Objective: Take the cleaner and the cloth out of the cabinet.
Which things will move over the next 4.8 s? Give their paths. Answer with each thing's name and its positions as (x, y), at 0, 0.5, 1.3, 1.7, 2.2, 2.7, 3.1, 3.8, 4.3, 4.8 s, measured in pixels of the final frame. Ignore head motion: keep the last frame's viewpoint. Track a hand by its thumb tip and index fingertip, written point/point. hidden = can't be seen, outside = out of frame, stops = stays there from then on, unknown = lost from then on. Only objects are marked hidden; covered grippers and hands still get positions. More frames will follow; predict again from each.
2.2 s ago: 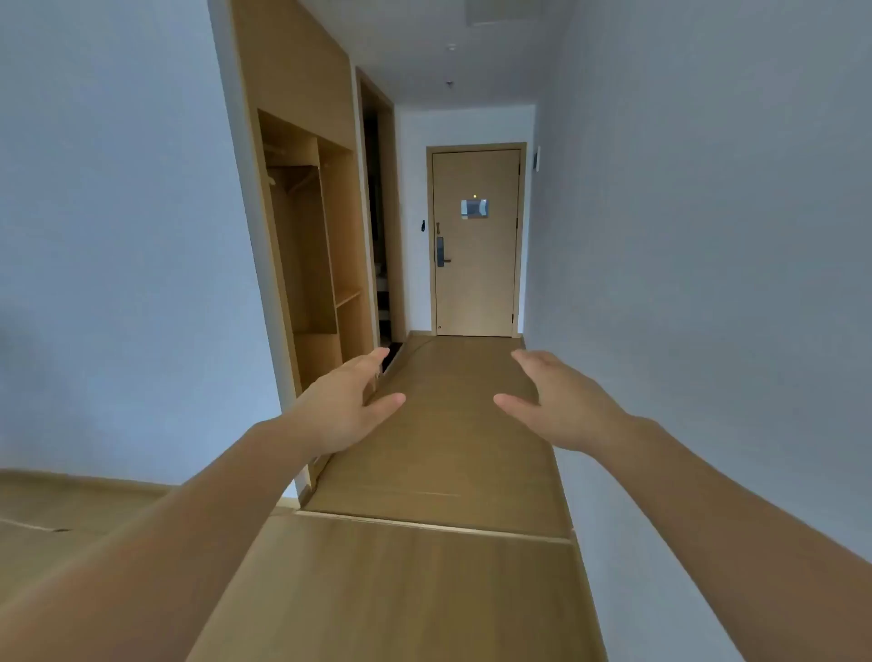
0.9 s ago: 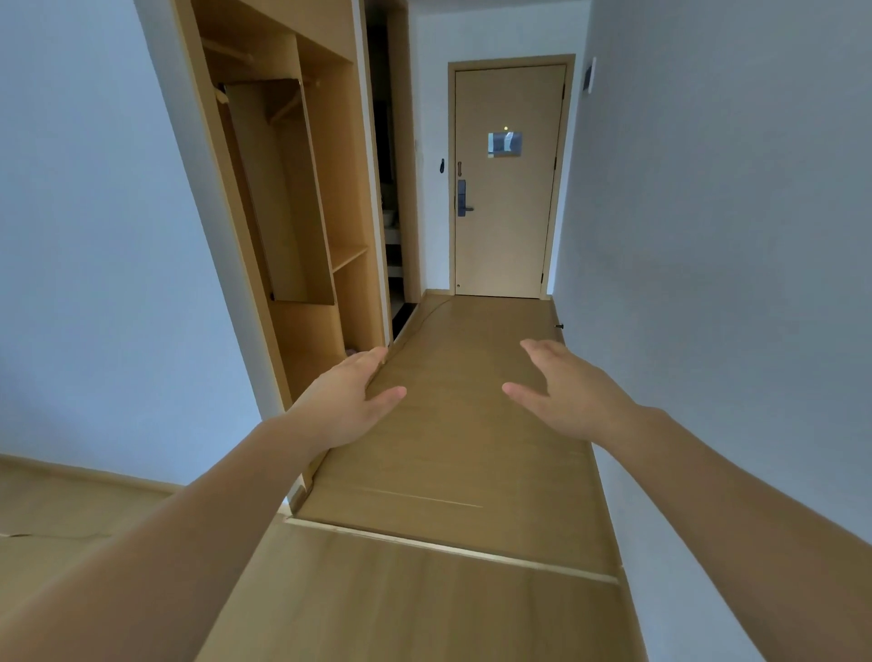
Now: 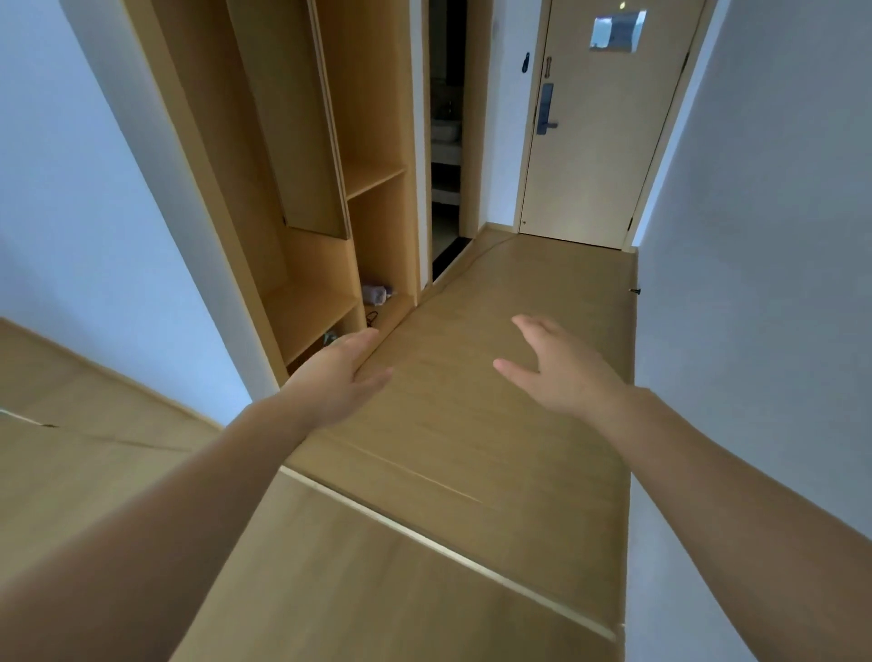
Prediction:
left hand: (397, 370)/(380, 325) (409, 323)/(395, 299) (394, 251)/(380, 244) (401, 233)/(384, 227) (374, 235)/(354, 228) (327, 227)/(310, 220) (321, 234)/(303, 230) (313, 256)/(295, 256) (332, 324)/(321, 322) (333, 356)/(324, 352)
right hand: (496, 355)/(517, 308) (486, 312)/(496, 282) (432, 242)/(434, 226) (439, 216)/(433, 204) (404, 217)/(394, 208) (356, 211)/(350, 203) (346, 214)/(337, 209) (329, 239)/(318, 236) (345, 308)/(337, 307) (347, 347)/(337, 343)

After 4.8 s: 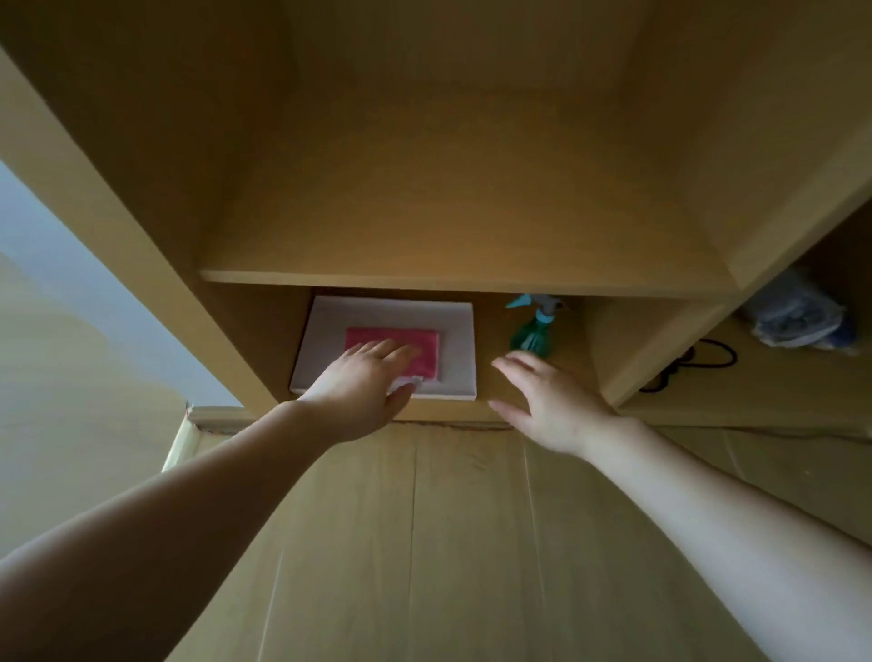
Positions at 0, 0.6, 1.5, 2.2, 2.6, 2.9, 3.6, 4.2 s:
teal spray bottle: (534, 328) (532, 333) (527, 349) (504, 358) (435, 417) (385, 426) (321, 439) (336, 440)
left hand: (415, 381)/(418, 341) (421, 379)/(423, 335) (437, 402)/(449, 357) (446, 397)/(453, 343) (425, 396)/(428, 364) (377, 406)/(368, 398) (321, 415)/(321, 408) (337, 419)/(343, 408)
right hand: (488, 398)/(489, 350) (527, 363)/(543, 314) (537, 339)/(535, 310) (519, 359)/(512, 348) (446, 405)/(441, 406) (402, 412)/(401, 401) (403, 374)/(396, 366) (397, 351)/(396, 349)

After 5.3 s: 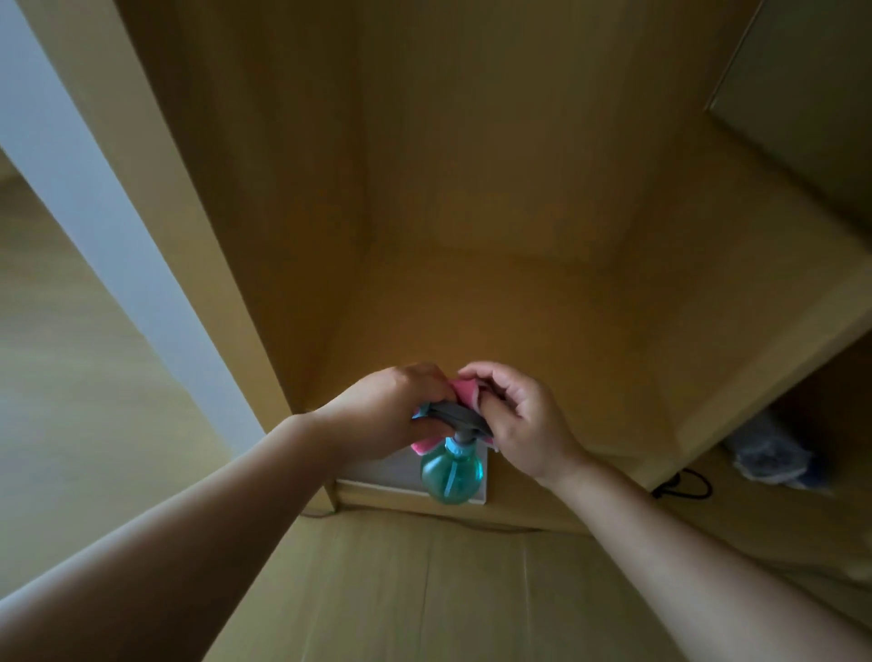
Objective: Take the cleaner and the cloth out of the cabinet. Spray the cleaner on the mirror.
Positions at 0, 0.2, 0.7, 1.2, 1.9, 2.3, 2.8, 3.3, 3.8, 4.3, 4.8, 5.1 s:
teal spray bottle: (455, 457) (500, 311) hidden hidden hidden hidden hidden hidden hidden hidden hidden hidden
pink cloth: (456, 400) (502, 215) hidden hidden hidden hidden hidden hidden hidden hidden hidden hidden
left hand: (446, 433)/(459, 415) (487, 270)/(505, 247) unknown
right hand: (473, 390)/(451, 378) (525, 192)/(493, 156) unknown

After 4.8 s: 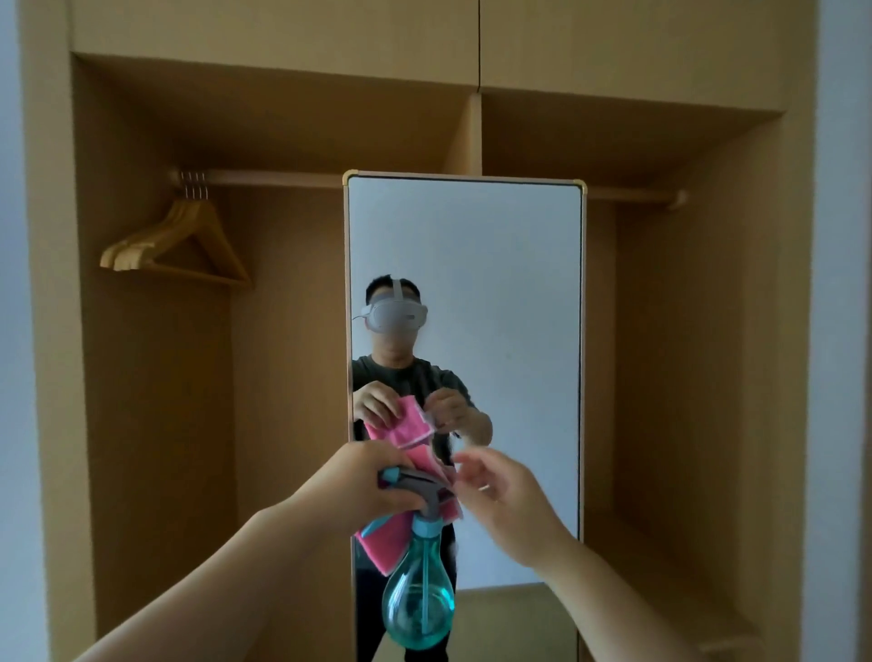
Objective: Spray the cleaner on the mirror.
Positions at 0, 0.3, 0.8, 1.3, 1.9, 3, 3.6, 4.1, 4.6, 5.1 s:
teal spray bottle: (421, 566) (418, 571) (446, 554) (441, 548) (448, 382) (517, 371) (579, 379) (609, 388) (619, 461) (628, 531)
pink cloth: (398, 520) (385, 529) (375, 525) (380, 503) (316, 398) (331, 399) (363, 410) (385, 414) (393, 437) (400, 480)
left hand: (422, 498)/(420, 484) (415, 495)/(415, 478) (400, 487)/(393, 487) (401, 468)/(404, 455) (305, 369)/(322, 358) (321, 373)/(339, 362) (352, 384)/(370, 375) (373, 387)/(392, 380) (384, 412)/(402, 404) (394, 455)/(411, 444)
right hand: (454, 483)/(442, 466) (401, 525)/(415, 464) (407, 503)/(436, 446) (412, 477)/(409, 456) (429, 316)/(424, 312) (501, 322)/(492, 320) (557, 326)/(557, 316) (587, 329)/(584, 317) (588, 402)/(586, 378) (591, 462)/(587, 441)

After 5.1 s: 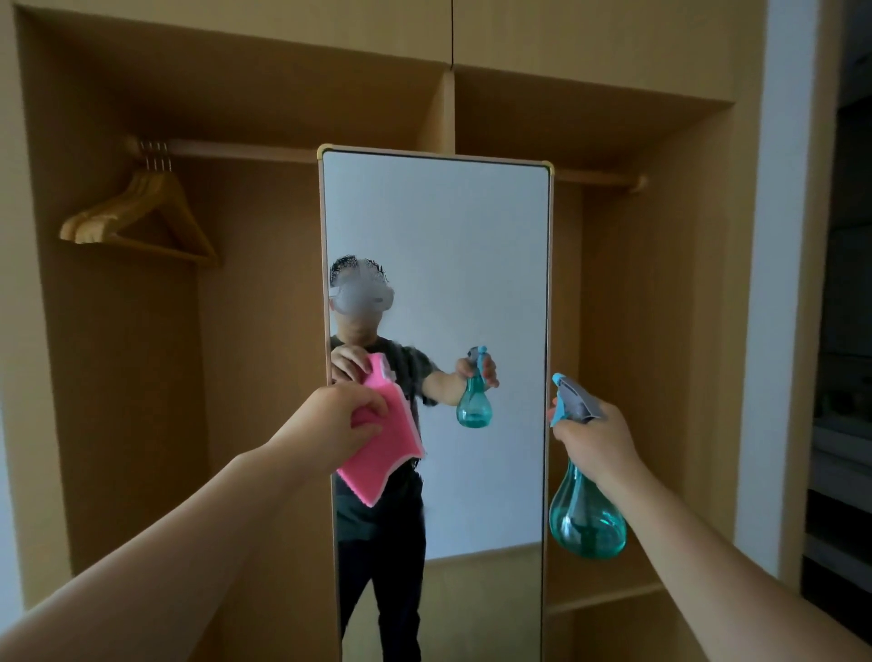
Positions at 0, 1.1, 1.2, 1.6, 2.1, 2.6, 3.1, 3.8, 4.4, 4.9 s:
teal spray bottle: (585, 479) (518, 485) (513, 485) (445, 479) (434, 499) (440, 582) (444, 610) (524, 620) (565, 610) (584, 640)
pink cloth: (380, 442) (317, 459) (313, 462) (279, 474) (271, 486) (285, 547) (287, 568) (354, 564) (376, 576) (380, 594)
left hand: (374, 420)/(390, 410) (308, 437)/(324, 427) (302, 439)/(316, 430) (274, 445)/(287, 410) (268, 454)/(281, 419) (285, 515)/(297, 482) (285, 536)/(300, 501) (354, 529)/(369, 503) (375, 541)/(390, 519) (378, 560)/(393, 532)
right hand: (554, 421)/(551, 403) (491, 427)/(485, 427) (488, 427)/(486, 426) (428, 431)/(420, 422) (411, 439)/(422, 445) (410, 525)/(404, 512) (418, 546)/(417, 546) (491, 541)/(486, 540) (535, 534)/(534, 524) (551, 570)/(548, 554)

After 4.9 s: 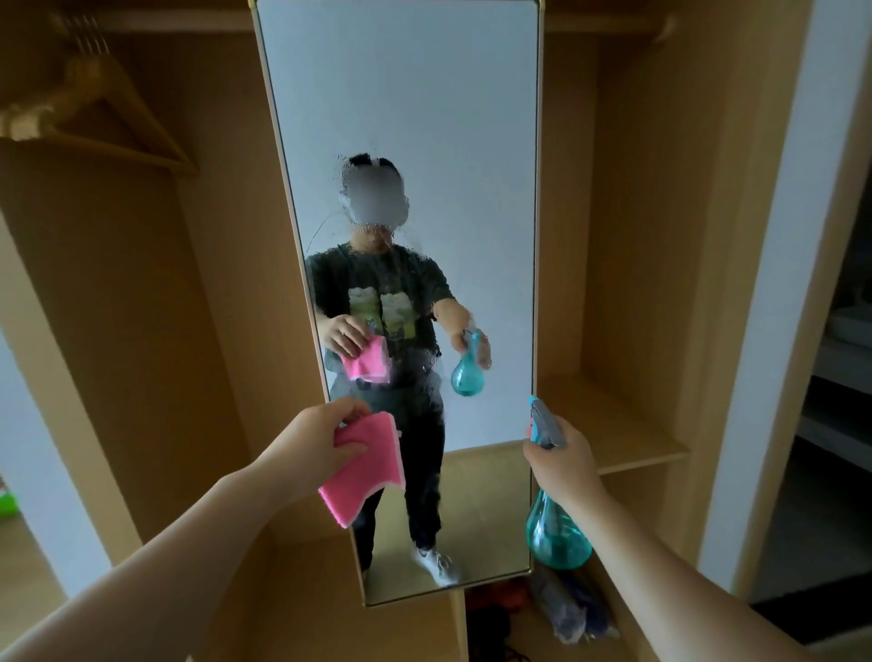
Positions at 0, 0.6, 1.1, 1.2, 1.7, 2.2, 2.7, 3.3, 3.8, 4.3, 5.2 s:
teal spray bottle: (555, 500) (549, 572) (547, 581) (546, 583) (491, 579) (478, 583) (422, 605) (407, 646) outside outside (546, 636)
pink cloth: (362, 465) (362, 544) (352, 548) (352, 549) (318, 564) (294, 559) (255, 578) (224, 578) (219, 601) (262, 596) (362, 581)
left hand: (359, 438)/(373, 414) (362, 515)/(374, 490) (352, 520)/(365, 495) (351, 521)/(365, 494) (315, 536)/(326, 507) (288, 531)/(299, 502) (247, 550)/(250, 520) (197, 566)/(219, 541) (193, 588)/(216, 566) (231, 590)/(254, 564) (336, 568)/(357, 550)
right hand: (528, 444)/(525, 431) (525, 505)/(521, 495) (533, 515)/(534, 522) (530, 516)/(529, 523) (467, 506)/(465, 518) (454, 510)/(452, 520) (394, 535)/(394, 547) (389, 572)/(386, 578) (377, 613)/(373, 615) (407, 616)/(404, 630) (513, 564)/(510, 572)

